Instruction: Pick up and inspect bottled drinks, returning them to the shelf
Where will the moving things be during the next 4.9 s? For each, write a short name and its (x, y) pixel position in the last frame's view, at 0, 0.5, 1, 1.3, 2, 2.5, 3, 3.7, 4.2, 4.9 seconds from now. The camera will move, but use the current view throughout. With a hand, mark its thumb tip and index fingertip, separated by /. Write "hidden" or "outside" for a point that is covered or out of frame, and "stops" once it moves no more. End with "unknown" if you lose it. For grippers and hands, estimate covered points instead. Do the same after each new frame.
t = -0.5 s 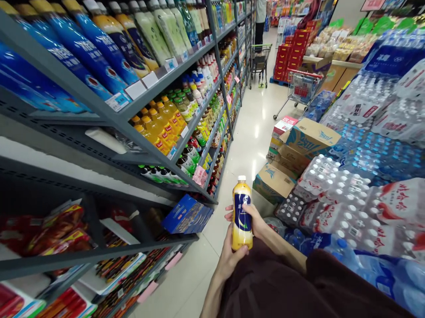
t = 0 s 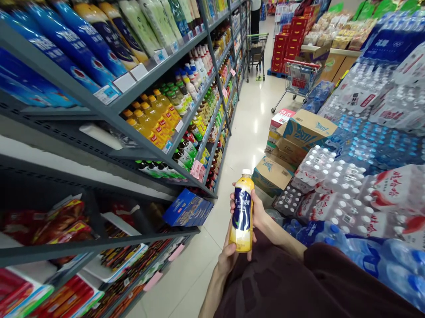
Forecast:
yellow drink bottle with navy label: (242, 213) (242, 214) (234, 222) (235, 222) (232, 222) (232, 222) (232, 225) (237, 221) stops
left hand: (233, 245)/(241, 214) (236, 248)/(238, 220) (251, 248)/(237, 227) (249, 246)/(235, 226) (248, 243)/(230, 228) (245, 247)/(234, 231) (238, 255)/(240, 241) (246, 251)/(239, 229) (250, 251)/(238, 226) (251, 249)/(238, 226)
right hand: (252, 188)/(233, 188) (243, 192)/(231, 196) (226, 224)/(219, 208) (226, 223)/(221, 209) (221, 225)/(219, 211) (221, 223)/(222, 208) (229, 225)/(219, 220) (236, 225)/(222, 212) (240, 227)/(224, 214) (236, 224)/(219, 212)

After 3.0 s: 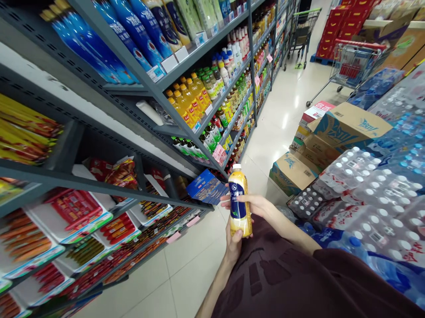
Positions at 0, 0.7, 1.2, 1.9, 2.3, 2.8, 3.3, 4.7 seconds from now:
left hand: (240, 230)/(245, 220) (248, 228)/(246, 209) (252, 230)/(245, 206) (253, 228)/(245, 207) (253, 219)/(240, 203) (252, 225)/(247, 214) (251, 221)/(246, 208) (250, 218)/(232, 204)
right hand: (236, 200)/(228, 195) (243, 202)/(232, 189) (246, 205)/(234, 191) (243, 202)/(230, 189) (237, 200)/(236, 192) (236, 205)/(232, 196) (234, 203)/(230, 197) (229, 199)/(233, 189)

